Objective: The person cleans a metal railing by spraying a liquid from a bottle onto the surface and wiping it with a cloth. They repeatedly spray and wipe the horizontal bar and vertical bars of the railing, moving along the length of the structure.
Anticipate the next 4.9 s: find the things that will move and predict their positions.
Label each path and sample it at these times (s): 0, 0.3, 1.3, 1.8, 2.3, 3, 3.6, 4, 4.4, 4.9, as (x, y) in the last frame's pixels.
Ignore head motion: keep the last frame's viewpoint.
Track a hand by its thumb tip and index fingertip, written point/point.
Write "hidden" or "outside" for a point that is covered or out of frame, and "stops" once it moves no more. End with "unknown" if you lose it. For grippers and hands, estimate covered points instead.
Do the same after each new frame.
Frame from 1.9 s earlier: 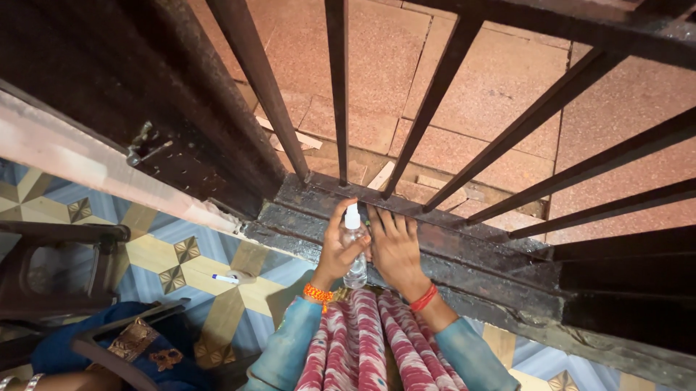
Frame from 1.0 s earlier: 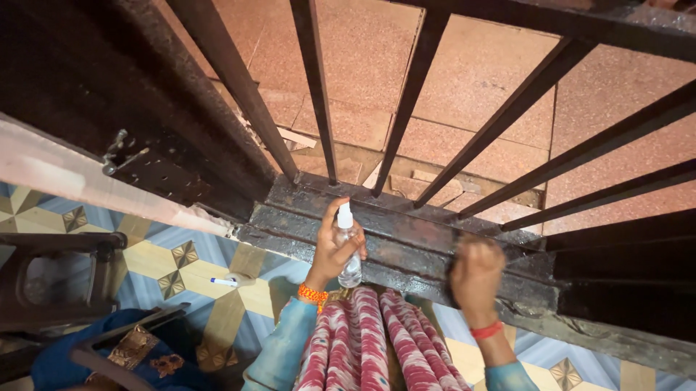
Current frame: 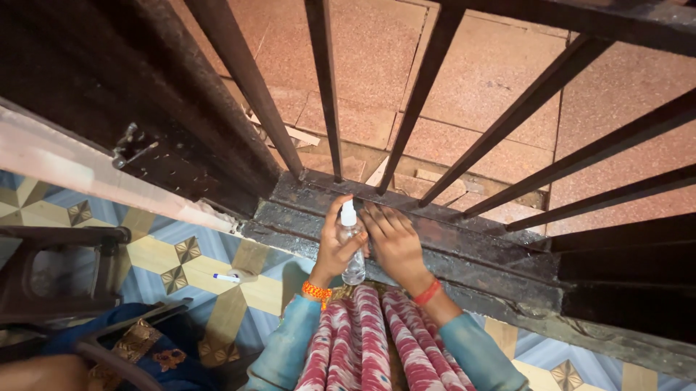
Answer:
right hand: (373, 236)/(365, 210) (460, 252)/(461, 235) (416, 241)/(418, 225) (416, 231)/(414, 223) (389, 241)/(383, 219) (427, 232)/(431, 225) (479, 257)/(477, 237) (481, 254)/(485, 241) (477, 250)/(483, 240) (370, 237)/(364, 210)

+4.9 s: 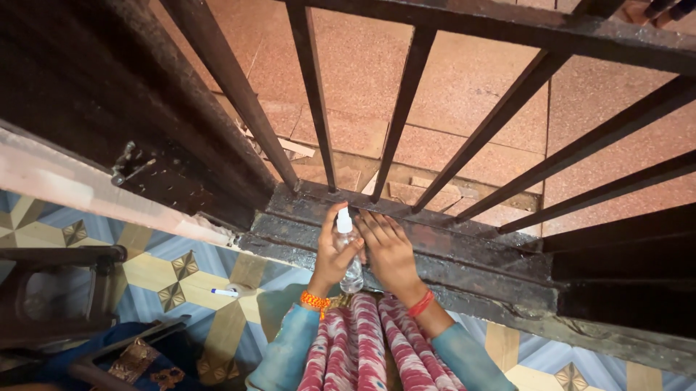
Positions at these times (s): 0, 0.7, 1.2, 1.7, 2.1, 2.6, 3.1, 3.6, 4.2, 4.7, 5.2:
right hand: (367, 244)/(360, 217) (464, 256)/(463, 244) (383, 248)/(373, 223) (493, 261)/(496, 246) (388, 230)/(392, 219) (477, 262)/(471, 240) (393, 231)/(394, 227) (416, 260)/(402, 234) (476, 257)/(477, 240) (365, 241)/(364, 211) (456, 266)/(443, 239)

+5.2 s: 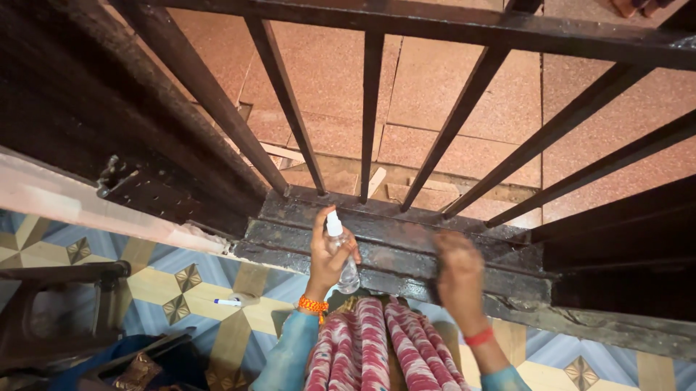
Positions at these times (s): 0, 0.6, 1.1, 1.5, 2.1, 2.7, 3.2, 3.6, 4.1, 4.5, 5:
right hand: (453, 263)/(438, 238) (391, 244)/(385, 220) (479, 260)/(477, 237) (396, 241)/(392, 223) (464, 258)/(452, 235) (392, 250)/(384, 224) (477, 261)/(474, 243) (372, 240)/(367, 219) (435, 255)/(427, 243) (496, 258)/(501, 246) (396, 240)/(397, 230)

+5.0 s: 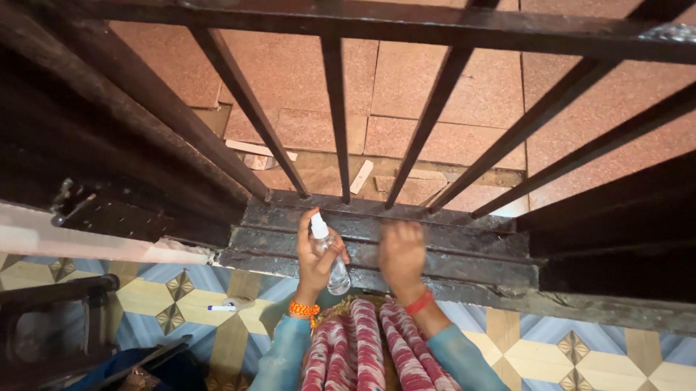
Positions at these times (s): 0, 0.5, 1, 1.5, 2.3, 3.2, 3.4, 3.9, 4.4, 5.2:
green and black patterned cloth: hidden hidden hidden hidden hidden (513, 230) (486, 212) (670, 122) (566, 158) (667, 112)
right hand: (384, 237)/(384, 228) (448, 263)/(440, 229) (370, 247)/(367, 217) (449, 259)/(436, 228) (406, 261)/(390, 238) (515, 229)/(522, 207) (504, 210)/(500, 187) (691, 88)/(687, 57) (575, 141)/(600, 128) outside/(692, 45)

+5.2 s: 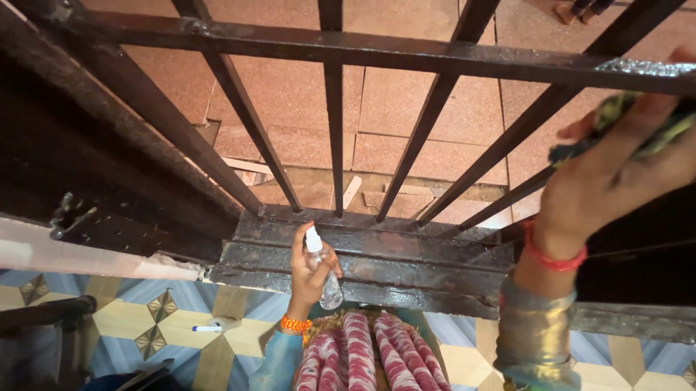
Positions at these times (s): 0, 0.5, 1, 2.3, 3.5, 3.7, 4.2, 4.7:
green and black patterned cloth: (631, 128) (489, 210) (532, 183) (464, 221) (474, 222) (464, 223) (516, 188) (462, 224)
right hand: (657, 112)/(649, 69) (491, 195)/(498, 185) (540, 168)/(552, 155) (465, 209)/(477, 193) (482, 200)/(482, 194) (470, 206)/(472, 195) (542, 165)/(538, 146) (468, 210)/(475, 199)

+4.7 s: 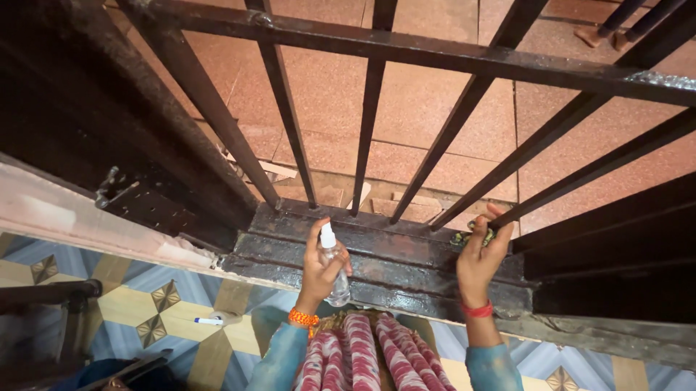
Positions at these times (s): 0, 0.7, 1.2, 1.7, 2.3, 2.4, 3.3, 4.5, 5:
clear spray bottle with white nozzle: (333, 265) (357, 265) stops
green and black patterned cloth: (475, 231) (477, 237) (433, 224) (547, 129) (457, 211) (445, 219) (506, 173) (487, 191) (513, 169)
left hand: (343, 256)/(328, 217) (368, 255)/(363, 220) (365, 252)/(359, 214) (365, 251)/(357, 214) stops
right hand: (482, 218)/(490, 208) (482, 231)/(494, 213) (454, 218)/(452, 197) (580, 96)/(573, 59) (481, 195)/(468, 177) (466, 203)/(457, 189) (558, 142)/(525, 120) (488, 177)/(519, 134) (524, 145)/(520, 120)

